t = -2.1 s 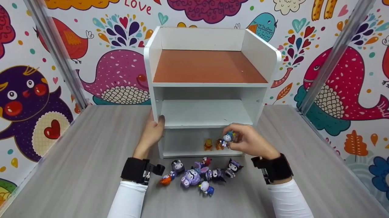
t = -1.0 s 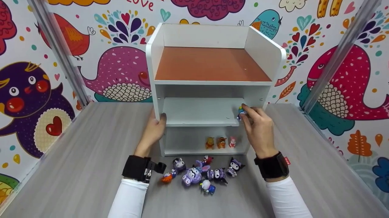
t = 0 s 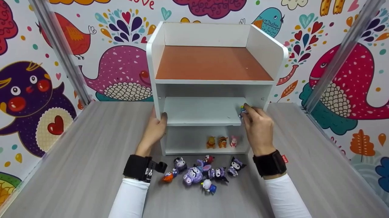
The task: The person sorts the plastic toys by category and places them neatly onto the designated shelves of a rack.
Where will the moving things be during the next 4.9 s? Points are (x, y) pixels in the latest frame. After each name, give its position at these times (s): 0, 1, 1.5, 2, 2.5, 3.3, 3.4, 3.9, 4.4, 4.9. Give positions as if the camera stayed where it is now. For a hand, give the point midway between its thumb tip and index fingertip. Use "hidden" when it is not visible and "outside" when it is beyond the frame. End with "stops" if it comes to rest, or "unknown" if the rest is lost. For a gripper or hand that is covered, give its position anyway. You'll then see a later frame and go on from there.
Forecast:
small figurine with red and black hat: (208, 160) (208, 160) (208, 160) (208, 160) (208, 160) (209, 161) (209, 161) (209, 158) (205, 153) (208, 151)
right hand: (243, 111) (243, 111) (248, 112) (235, 126) (209, 159) (209, 163) (210, 163) (212, 159) (208, 157) (209, 156)

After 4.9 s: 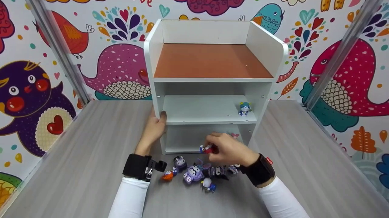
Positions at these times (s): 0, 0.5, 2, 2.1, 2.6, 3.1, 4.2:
small figurine with red and black hat: (208, 149) (212, 146) (215, 135) (216, 131) (235, 113) (229, 106) (229, 108)
right hand: (209, 155) (208, 151) (213, 135) (214, 133) (234, 114) (228, 107) (228, 107)

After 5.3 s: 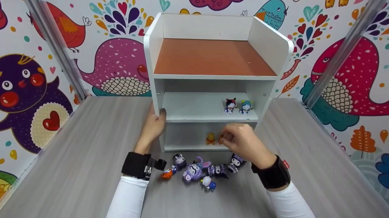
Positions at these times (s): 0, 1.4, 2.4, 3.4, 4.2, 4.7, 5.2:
small figurine with white hat: (208, 183) (206, 182) (206, 179) (211, 155) (217, 143) (215, 141) (214, 134)
right hand: (221, 142) (210, 189) (210, 184) (207, 158) (213, 146) (213, 144) (211, 136)

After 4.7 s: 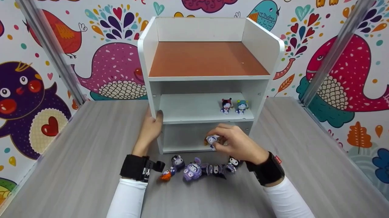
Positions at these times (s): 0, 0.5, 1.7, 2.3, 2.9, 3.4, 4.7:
small figurine with white hat: (212, 140) (210, 134) (212, 105) stops
right hand: (210, 144) (207, 136) (211, 106) (208, 107) (211, 105) (187, 145) (174, 178)

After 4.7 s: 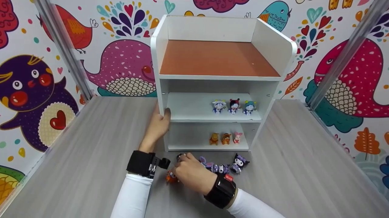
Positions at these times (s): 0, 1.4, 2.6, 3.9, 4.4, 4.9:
small figurine with orange hat: (172, 177) (181, 175) (201, 138) (205, 101) (201, 104) (202, 105)
right hand: (179, 176) (183, 177) (198, 144) (201, 104) (198, 107) (199, 109)

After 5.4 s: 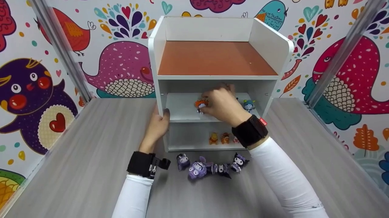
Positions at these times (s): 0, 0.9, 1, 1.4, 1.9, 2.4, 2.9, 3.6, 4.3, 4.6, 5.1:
Kuromi figurine in purple striped outfit: (239, 162) (239, 162) (239, 162) (239, 162) (235, 161) (234, 157) (231, 156) (227, 142) (228, 135) (230, 132) (235, 129)
right hand: (200, 108) (231, 150) (232, 152) (234, 162) (233, 166) (231, 166) (228, 165) (220, 148) (222, 142) (222, 138) (229, 132)

